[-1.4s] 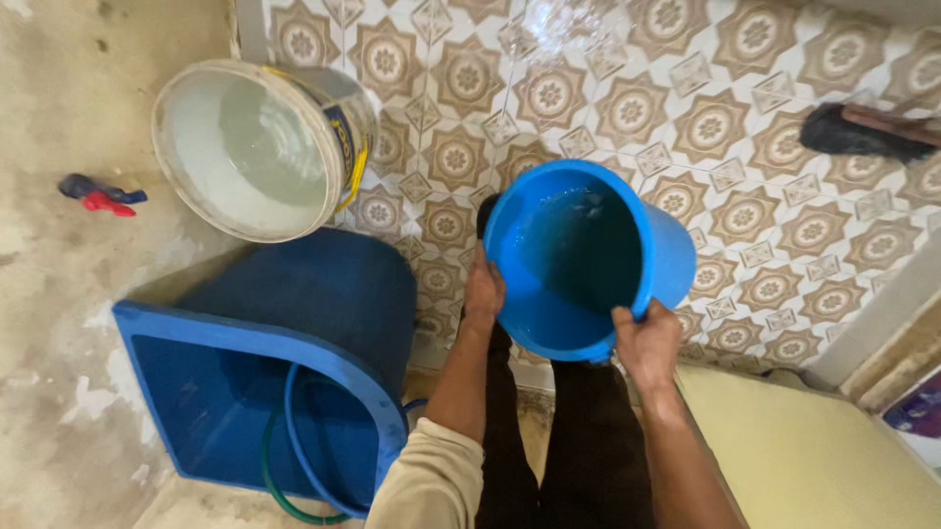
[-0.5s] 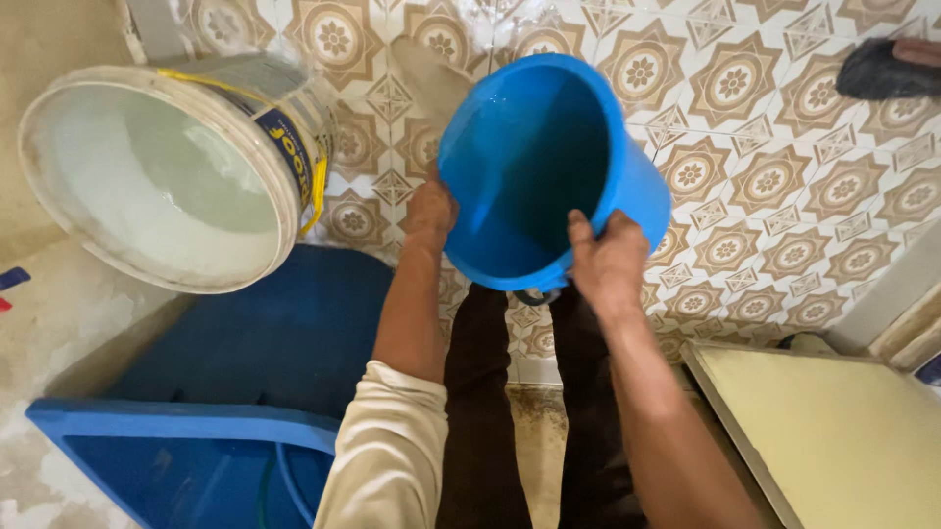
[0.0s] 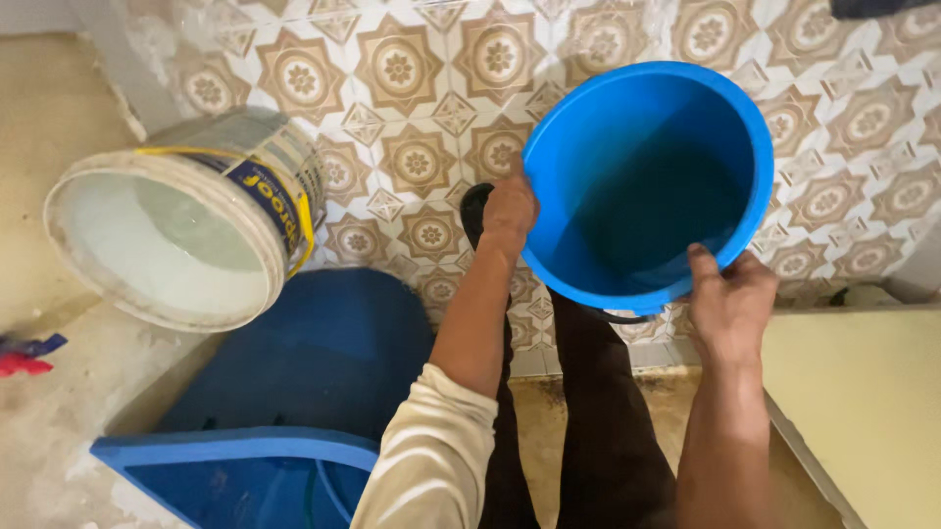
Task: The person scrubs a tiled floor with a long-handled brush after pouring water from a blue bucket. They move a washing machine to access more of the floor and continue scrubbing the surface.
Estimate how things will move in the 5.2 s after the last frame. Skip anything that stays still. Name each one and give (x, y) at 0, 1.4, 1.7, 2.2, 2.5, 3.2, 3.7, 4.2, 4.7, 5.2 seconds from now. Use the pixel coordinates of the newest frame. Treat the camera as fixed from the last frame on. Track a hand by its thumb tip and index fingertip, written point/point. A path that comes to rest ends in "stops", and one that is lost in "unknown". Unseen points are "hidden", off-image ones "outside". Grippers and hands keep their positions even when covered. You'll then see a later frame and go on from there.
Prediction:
round blue plastic bucket: (648, 188) (387, 235) (405, 215) (461, 178) (527, 175) (655, 188) (780, 231) (814, 299) (840, 291) (740, 296)
left hand: (528, 184)/(516, 150) (323, 297)/(280, 265) (349, 256)/(324, 228) (430, 209)/(388, 164) (524, 185)/(479, 137) (731, 190)/(714, 122) (807, 227)/(850, 166) (848, 227)/(884, 180) outside (868, 217)/(881, 211)
right hand: (697, 247)/(697, 253) (478, 212)/(487, 216) (487, 200)/(492, 201) (530, 180)/(538, 196) (573, 186)/(577, 205) (642, 222)/(630, 238) (740, 284)/(714, 288) (755, 374)/(743, 366) (754, 357)/(740, 348) (668, 333)/(655, 319)

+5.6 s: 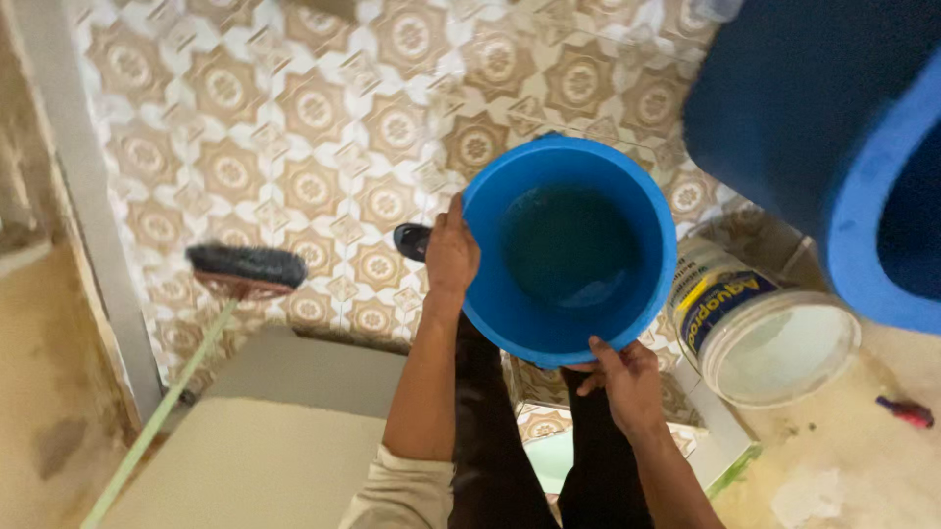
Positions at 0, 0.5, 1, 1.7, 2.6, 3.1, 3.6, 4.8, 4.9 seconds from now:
round blue plastic bucket: (566, 250) (681, 267) (666, 257) (606, 194) (578, 144) (469, 129) (329, 162) (137, 271) (131, 274)
left hand: (464, 224)/(456, 189) (592, 221)/(597, 194) (591, 221)/(593, 198) (524, 202)/(511, 173) (524, 184)/(507, 155) (454, 167)/(431, 149) (344, 221)/(323, 209) (215, 280)/(258, 275) (203, 281)/(231, 269)
right hand: (595, 338)/(589, 338) (691, 326)/(672, 328) (670, 273)/(656, 286) (625, 249)/(618, 253) (563, 201)/(566, 201) (428, 191)/(440, 199) (347, 211)/(361, 214) (112, 389)/(125, 381) (106, 386)/(123, 377)

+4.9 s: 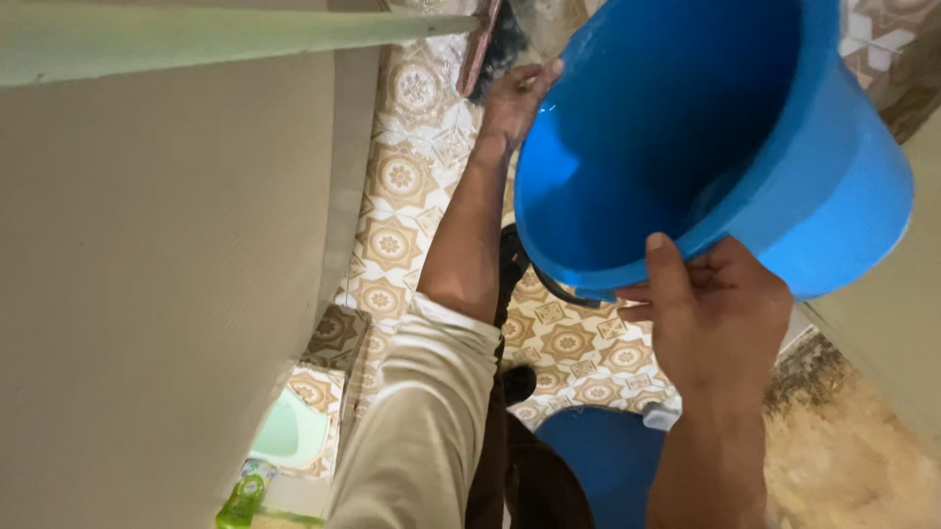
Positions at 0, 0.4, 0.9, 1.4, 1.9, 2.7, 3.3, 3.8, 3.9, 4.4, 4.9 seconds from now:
round blue plastic bucket: (713, 147) (703, 173) (752, 103) (826, 139) (908, 241) (773, 430) (727, 442) (711, 433) (711, 430) (705, 419) (704, 416)
left hand: (563, 66)/(540, 65) (557, 119)/(512, 99) (556, 55)/(560, 84) outside (707, 61)/(725, 67) (671, 282)/(652, 273) (680, 354)/(683, 336) (698, 372)/(707, 366) (699, 374)/(709, 366) (700, 368)/(711, 358) (695, 371)/(710, 354)
right hand: (658, 232)/(655, 248) (629, 261)/(631, 283) (503, 205)/(536, 235) (505, 223)/(555, 271) (663, 324)/(688, 363) (737, 502)/(725, 500) (714, 501)/(703, 493) (679, 459)/(671, 450) (678, 455)/(670, 446) (667, 438)/(660, 433) (661, 434)/(661, 435)

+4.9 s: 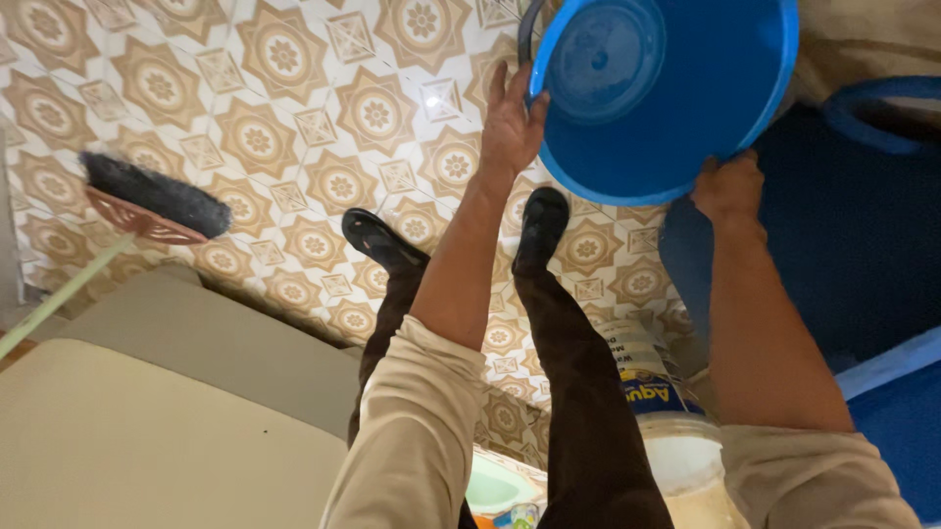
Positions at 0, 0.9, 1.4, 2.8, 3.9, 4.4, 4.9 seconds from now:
long-handled scrub brush: (110, 256) (110, 256) (110, 256) (110, 256) outside hidden outside
left hand: (547, 95)/(530, 59) (374, 223)/(295, 159) (105, 440)/outside outside outside unknown
right hand: (714, 156)/(736, 149) (539, 192)/(594, 118) (345, 393)/(345, 300) outside outside outside outside

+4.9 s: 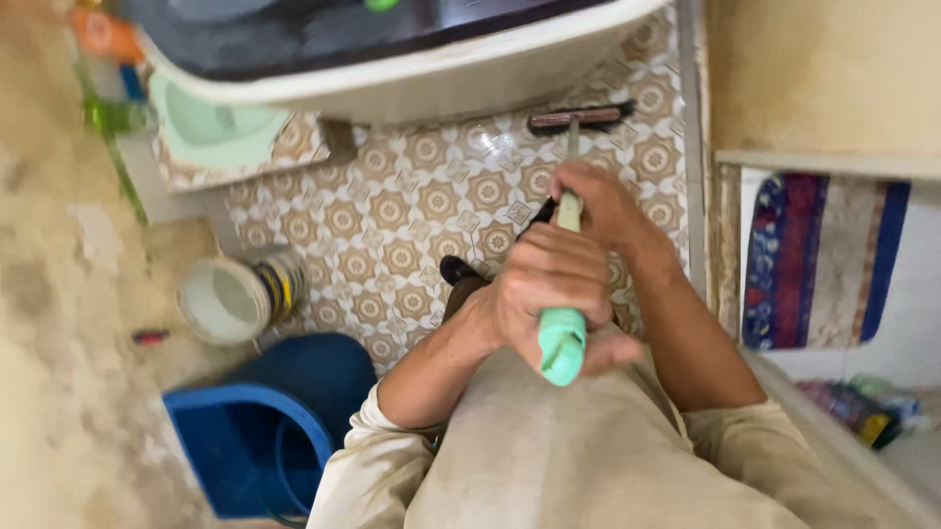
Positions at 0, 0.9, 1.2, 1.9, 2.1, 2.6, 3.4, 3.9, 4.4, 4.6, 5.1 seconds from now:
long-handled scrub brush: (569, 213) (183, 400) (183, 395) (335, 318) (373, 311) (270, 350) (455, 279) (332, 364) (382, 328) (433, 305) (416, 331)
left hand: (627, 356)/(577, 332) outside outside (237, 430)/(283, 409) (259, 433)/(308, 407) outside (364, 364)/(388, 378) outside (326, 430)/(349, 437) (362, 406)/(386, 417) (300, 483)/(339, 471)
right hand: (552, 222)/(560, 199) (223, 394)/(241, 387) (214, 403)/(231, 397) (378, 333)/(388, 325) (412, 324)/(418, 318) (280, 403)/(288, 392) (467, 300)/(471, 293) (357, 385)/(358, 377) (410, 337)/(414, 331) (449, 316)/(458, 312) (436, 341)/(435, 334)

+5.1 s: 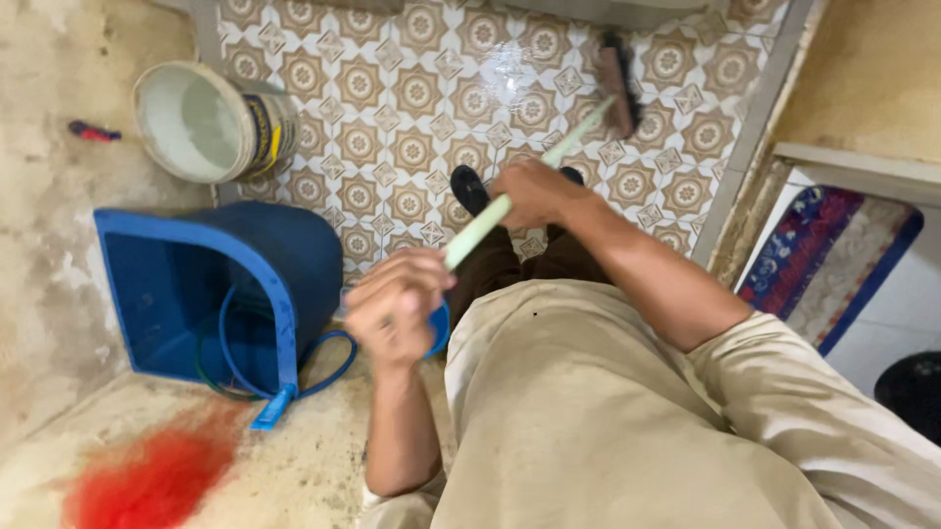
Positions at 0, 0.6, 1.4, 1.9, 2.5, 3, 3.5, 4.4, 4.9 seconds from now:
long-handled scrub brush: (529, 179) (333, 165) (488, 184) (269, 180) (437, 158) (239, 171) (1, 18) (195, 45) (330, 115)
left hand: (409, 289)/(430, 301) (238, 237)/(279, 269) (353, 261)/(376, 275) (199, 306)/(212, 322) (343, 212)/(355, 238) outside/(62, 340) outside (15, 53)/(86, 128) (148, 176)/(193, 220)
right hand: (503, 217)/(502, 210) (343, 201)/(359, 196) (473, 213)/(477, 210) (262, 229)/(283, 219) (444, 194)/(445, 184) (295, 217)/(296, 214) (87, 121)/(108, 117) (227, 119)/(249, 114) (341, 162)/(352, 159)

